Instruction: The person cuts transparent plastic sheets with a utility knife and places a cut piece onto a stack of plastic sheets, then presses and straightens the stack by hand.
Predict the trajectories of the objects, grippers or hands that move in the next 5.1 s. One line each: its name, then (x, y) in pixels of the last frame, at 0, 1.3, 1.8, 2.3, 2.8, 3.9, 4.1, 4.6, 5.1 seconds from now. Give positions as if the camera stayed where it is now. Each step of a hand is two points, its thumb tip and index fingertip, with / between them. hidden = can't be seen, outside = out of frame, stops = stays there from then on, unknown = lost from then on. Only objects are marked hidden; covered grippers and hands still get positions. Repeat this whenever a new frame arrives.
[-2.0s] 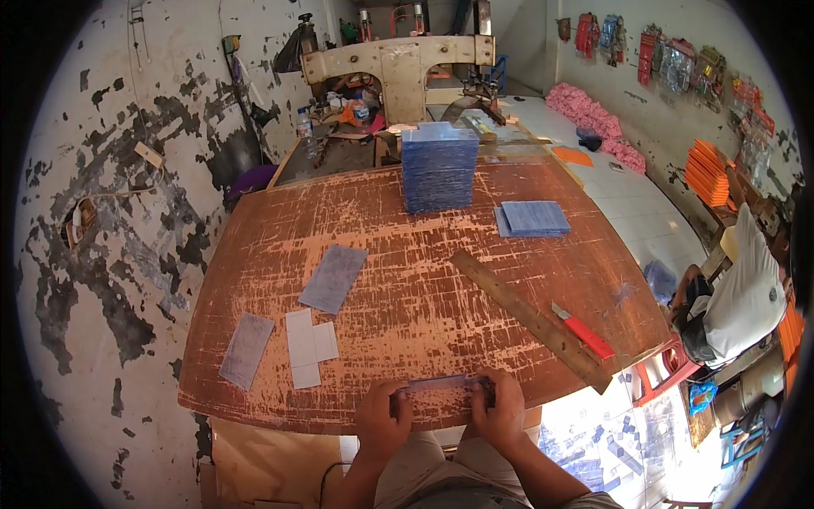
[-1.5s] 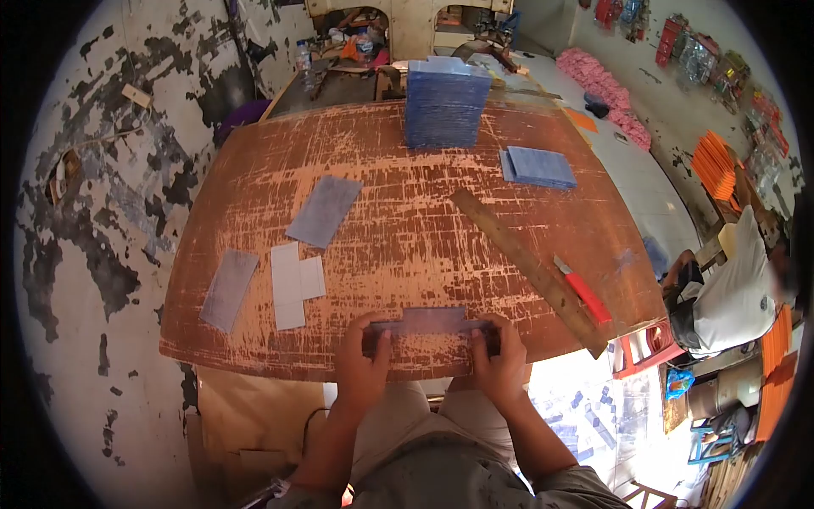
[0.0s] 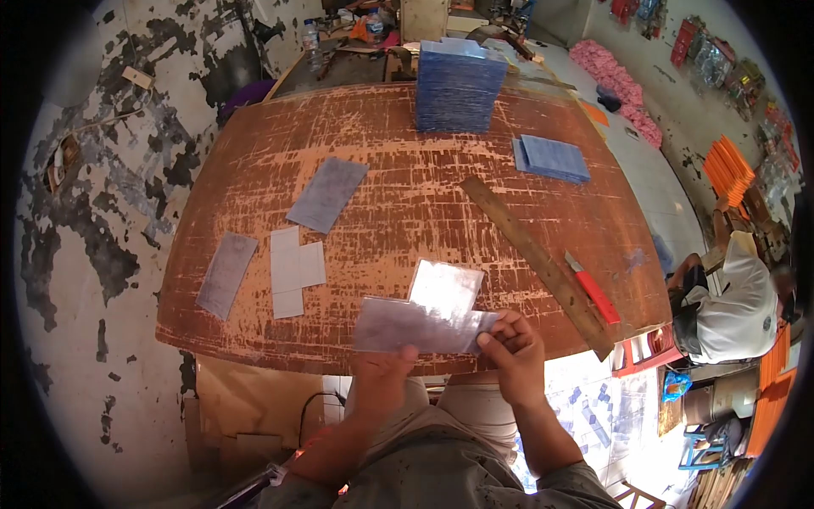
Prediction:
T-shaped transparent plastic sheet: (432, 318) (420, 353) (401, 333) (402, 333) (432, 351) (395, 331) (396, 330) (404, 311) (465, 104)
left hand: (405, 343)/(402, 325) (407, 363)/(405, 346) (386, 343)/(387, 332) (390, 341)/(386, 326) (430, 364)/(427, 351) (384, 344)/(384, 325) (383, 341)/(383, 325) (377, 324)/(383, 315) (405, 115)/(407, 121)
right hand: (481, 340)/(488, 320) (537, 275)/(534, 268) (456, 362)/(453, 350) (530, 303)/(516, 280) (452, 337)/(451, 316) (513, 313)/(515, 301) (505, 314)/(505, 291) (457, 343)/(461, 348) (521, 118)/(531, 132)

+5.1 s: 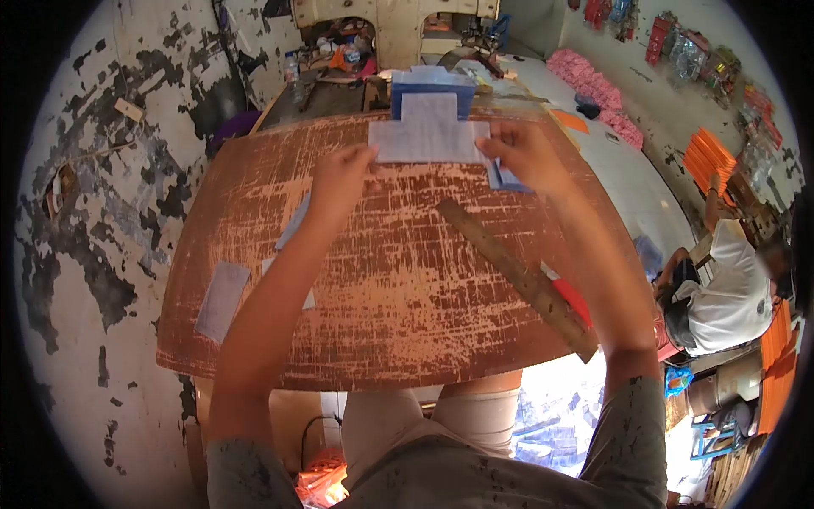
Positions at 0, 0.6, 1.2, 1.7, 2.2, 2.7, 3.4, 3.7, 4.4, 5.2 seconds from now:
T-shaped transparent plastic sheet: (429, 134) (431, 68) (432, 74) (432, 75) (433, 76) (432, 77) (436, 76) (436, 78) stops
left hand: (375, 149)/(379, 154) (394, 68)/(390, 74) (408, 74)/(397, 60) (406, 88)/(407, 71) (411, 88)/(408, 76) (403, 79)/(407, 75) (429, 58)/(408, 61) (425, 64)/(404, 71) stops
right hand: (480, 142)/(492, 153) (461, 72)/(469, 66) (460, 83)/(461, 68) (463, 93)/(456, 75) (462, 85)/(459, 78) (461, 83)/(456, 79) (463, 86)/(457, 81) (463, 85)/(457, 79) (434, 53)/(447, 59) (430, 66)/(445, 76)

